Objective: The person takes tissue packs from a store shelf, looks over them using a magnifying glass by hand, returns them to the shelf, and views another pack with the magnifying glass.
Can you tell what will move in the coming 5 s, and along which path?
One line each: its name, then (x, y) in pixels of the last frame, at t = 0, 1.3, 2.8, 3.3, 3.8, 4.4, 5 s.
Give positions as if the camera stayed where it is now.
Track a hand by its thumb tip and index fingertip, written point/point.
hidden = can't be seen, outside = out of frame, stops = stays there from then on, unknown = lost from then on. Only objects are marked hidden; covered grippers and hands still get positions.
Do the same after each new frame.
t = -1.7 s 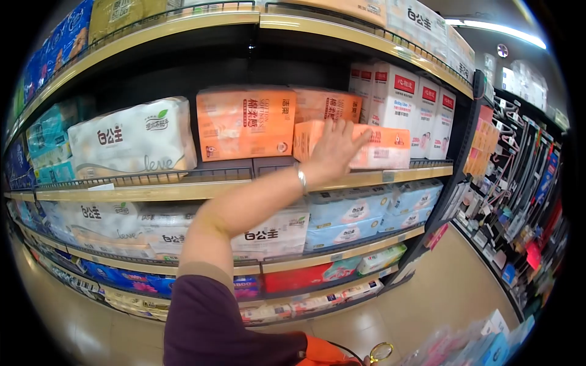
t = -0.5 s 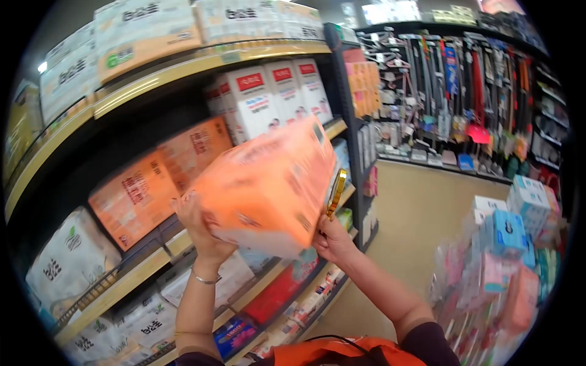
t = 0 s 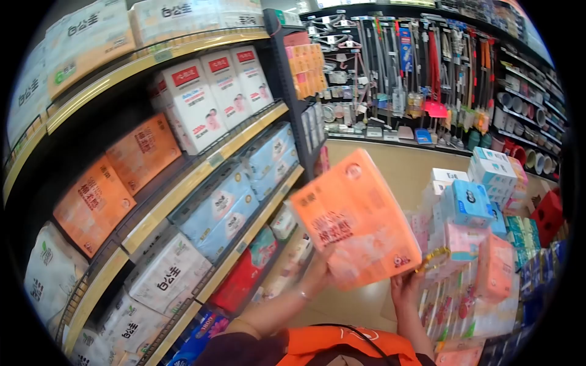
orange tissue pack: (355, 221) (484, 357) (477, 364) outside outside (481, 363) (484, 360)
left hand: (334, 246)/(346, 242) (490, 318)/(487, 325) (491, 340)/(499, 333) (485, 346)/(496, 343) (483, 346)/(499, 338) (487, 337)/(505, 328) (493, 338)/(509, 325)

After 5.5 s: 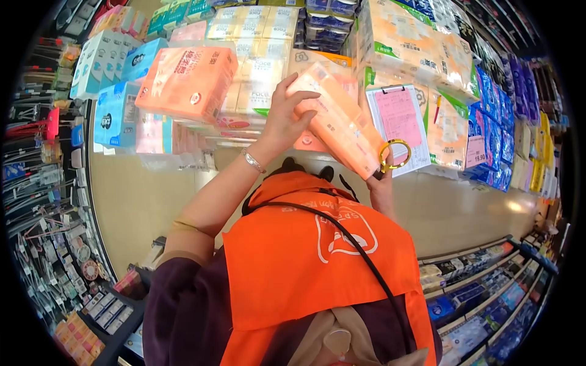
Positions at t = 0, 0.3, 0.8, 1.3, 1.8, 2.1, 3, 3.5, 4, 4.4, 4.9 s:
gold-rimmed magnifying glass: (395, 155) (396, 150) (385, 127) (331, 138) (333, 136) (333, 135) stops
left hand: (312, 115)/(312, 85) (324, 127)/(314, 94) (327, 127)/(313, 98) (328, 133)/(308, 99) (334, 136)/(309, 98) (333, 135)/(308, 97) (337, 137)/(307, 97) stops
right hand: (363, 172)/(386, 147) (366, 170)/(386, 145) (381, 153)/(377, 145) (349, 159)/(339, 148) (351, 159)/(342, 149) stops

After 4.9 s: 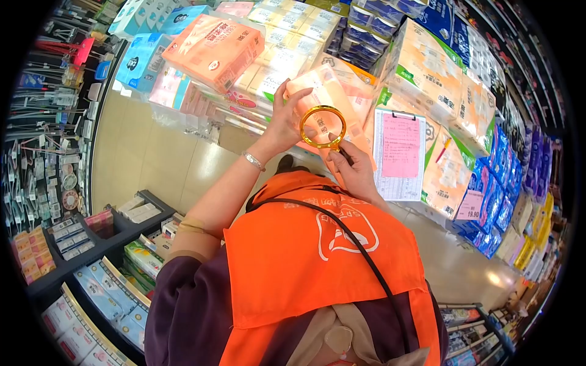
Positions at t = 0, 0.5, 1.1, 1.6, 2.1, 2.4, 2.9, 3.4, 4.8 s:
gold-rimmed magnifying glass: (322, 126) (323, 126) (322, 126) (321, 125) (321, 126) (320, 126) (320, 127) (394, 159) (380, 69)

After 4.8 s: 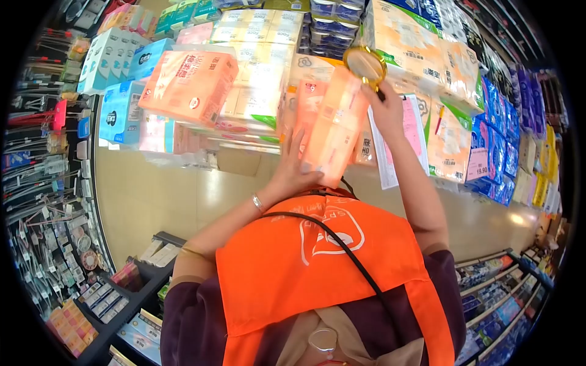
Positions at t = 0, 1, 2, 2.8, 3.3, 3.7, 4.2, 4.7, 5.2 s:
orange tissue pack: (335, 126) (348, 126) (346, 126) (306, 111) (281, 185) stops
gold-rimmed magnifying glass: (364, 66) (349, 163) (345, 162) (332, 152) (308, 140) (262, 214) (229, 284) (229, 312) (232, 330)
left hand: (320, 174)/(306, 132) (326, 169)/(334, 154) (323, 168)/(331, 153) (286, 145)/(272, 114) (262, 153)/(245, 141) (226, 300)/(216, 300) unknown
right hand: (364, 89)/(368, 86) (360, 188)/(357, 174) (356, 188)/(355, 175) (342, 177)/(340, 167) (296, 168)/(295, 165) (276, 225)/(286, 222) (247, 286)/(250, 283) (247, 312)/(246, 310) (248, 328)/(248, 328)

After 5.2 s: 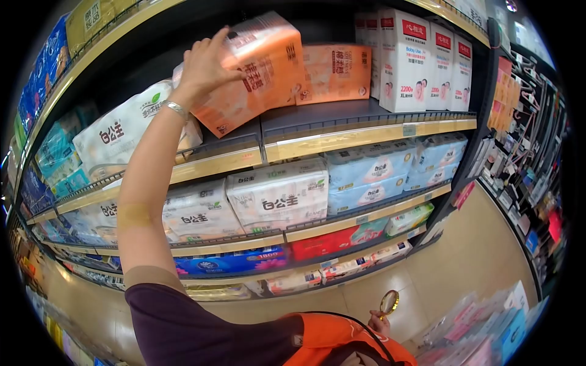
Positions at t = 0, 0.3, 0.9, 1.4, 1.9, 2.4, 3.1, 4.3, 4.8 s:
orange tissue pack: (243, 75) (265, 55) (418, 261) (431, 345) outside hidden hidden hidden hidden
gold-rimmed magnifying glass: (389, 302) (403, 297) (456, 309) outside hidden hidden hidden hidden hidden
left hand: (240, 75)/(226, 28) (240, 63)/(200, 2) (398, 266)/(396, 211) (423, 349)/(440, 334) outside unknown
right hand: (372, 316)/(372, 312) (385, 310)/(385, 305) (429, 301)/(439, 284) outside unknown

